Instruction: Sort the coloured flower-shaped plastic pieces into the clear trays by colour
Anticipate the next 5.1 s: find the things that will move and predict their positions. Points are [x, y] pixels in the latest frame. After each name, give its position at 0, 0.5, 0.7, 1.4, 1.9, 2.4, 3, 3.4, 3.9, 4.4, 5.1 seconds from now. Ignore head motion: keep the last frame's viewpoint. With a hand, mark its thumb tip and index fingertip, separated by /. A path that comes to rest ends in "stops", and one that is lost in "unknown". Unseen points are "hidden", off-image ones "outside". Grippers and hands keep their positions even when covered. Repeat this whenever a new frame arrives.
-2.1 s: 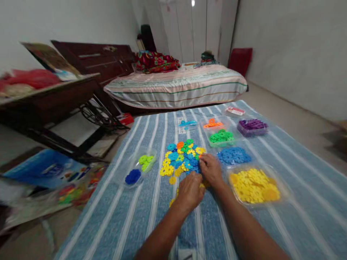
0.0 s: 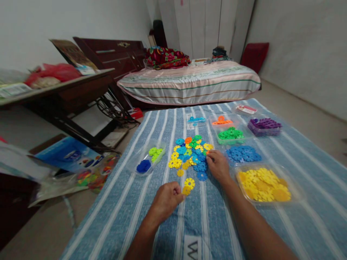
dark yellow flower piece: [186, 191] [186, 191] [197, 184] hidden hidden hidden hidden hidden hidden hidden hidden
dark yellow flower piece: [181, 173] [181, 173] [181, 173] [181, 173] [181, 173] [182, 173] [183, 174] [237, 173] hidden hidden hidden
dark yellow flower piece: [185, 166] [185, 166] [185, 166] [185, 166] [185, 166] [185, 166] [185, 166] [185, 166] [186, 165] [188, 164] [194, 166]
left hand: [183, 196]/[179, 198] [186, 194]/[181, 196] [198, 187]/[193, 189] [189, 186]/[187, 184] [193, 185]/[190, 185] [197, 171]/[199, 172] [181, 175]/[180, 178] [224, 173]/[223, 171] [185, 169]/[184, 167] [186, 167]/[188, 165] [195, 170]/[193, 173]

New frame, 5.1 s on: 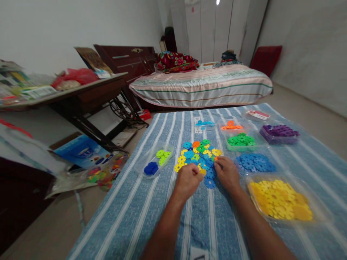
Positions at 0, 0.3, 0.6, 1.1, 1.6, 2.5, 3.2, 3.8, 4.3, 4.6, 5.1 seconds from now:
yellow flower piece: [177, 168] [177, 168] [177, 168] [177, 168] [177, 168] [177, 168] [182, 167] [188, 169] hidden hidden hidden
dark yellow flower piece: hidden hidden hidden hidden hidden hidden hidden hidden [185, 168] [184, 172] [244, 183]
left hand: [204, 176]/[202, 178] [234, 181]/[234, 179] [185, 171]/[184, 169] [184, 167]/[183, 165] [182, 168]/[182, 168] [230, 172]/[232, 170] [184, 169]/[185, 171] [189, 170]/[191, 170] [188, 170]/[188, 169] [183, 174]/[183, 175] [224, 174]/[225, 171]

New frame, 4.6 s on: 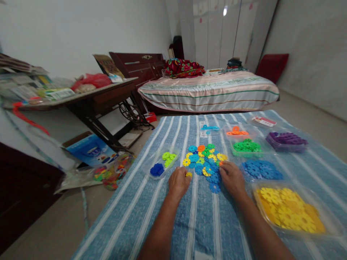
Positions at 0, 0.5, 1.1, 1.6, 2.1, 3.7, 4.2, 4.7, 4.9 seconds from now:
dark yellow flower piece: [189, 175] [251, 189] [251, 189] hidden hidden hidden hidden hidden hidden
left hand: [188, 177]/[188, 178] [229, 178]/[230, 175] [209, 174]/[208, 172] [210, 176]/[208, 171] [207, 179]/[209, 175] [236, 174]/[237, 169] unknown

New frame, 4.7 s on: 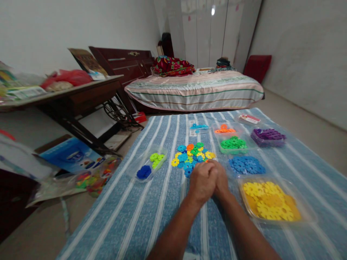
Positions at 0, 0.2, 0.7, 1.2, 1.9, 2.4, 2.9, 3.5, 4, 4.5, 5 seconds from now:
orange flower piece: hidden hidden hidden hidden hidden hidden [188, 186] [184, 196] [182, 192] [179, 191] [187, 170]
left hand: [214, 171]/[218, 171] [181, 162]/[184, 162] [178, 163]/[178, 158] [177, 162]/[180, 156] [175, 160]/[178, 155] [177, 157]/[178, 154] [181, 156]/[186, 157] [180, 156]/[187, 157] [179, 155]/[186, 158] stops
right hand: [206, 169]/[203, 167] [206, 168]/[203, 168] [203, 172]/[202, 171] [194, 158]/[198, 151] [183, 148]/[187, 143] [181, 162]/[181, 160] [191, 192]/[184, 184] [196, 193]/[196, 182] [182, 193]/[180, 191] [178, 195]/[178, 193] [190, 167]/[189, 173]

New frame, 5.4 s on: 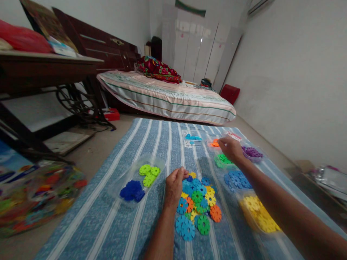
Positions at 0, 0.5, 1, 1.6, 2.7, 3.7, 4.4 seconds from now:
orange flower piece: [189, 204] [190, 205] [202, 182] hidden hidden hidden hidden
right hand: [219, 142]/[218, 146] [186, 211]/[188, 202] [203, 177]/[204, 180] [215, 191]/[213, 191] [219, 226]/[209, 210] [218, 224]/[220, 225] [223, 217]/[225, 226]

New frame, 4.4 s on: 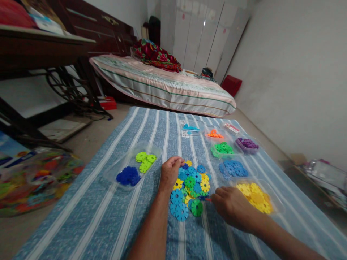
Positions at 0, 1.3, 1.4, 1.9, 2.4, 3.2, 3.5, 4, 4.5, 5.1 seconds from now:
clear tray of light blue pieces: [190, 130] [190, 130] [190, 130] [190, 130] [190, 130] [189, 131] [188, 133] [190, 150] [195, 152] [195, 152]
left hand: [182, 158]/[183, 160] [183, 160]/[182, 161] [183, 159]/[182, 161] [183, 159]/[182, 160] [183, 162]/[183, 162] [182, 163]/[184, 165] [182, 163]/[184, 165] [182, 160]/[181, 162] [184, 162]/[182, 163] [184, 171]/[183, 170]
right hand: [214, 201]/[216, 209] [196, 195]/[195, 190] [197, 196]/[196, 191] [200, 195]/[200, 194] [203, 194]/[203, 198] [194, 131]/[193, 128] [193, 135]/[191, 136] [197, 155]/[196, 154] [212, 193]/[209, 190] [213, 190]/[209, 194]

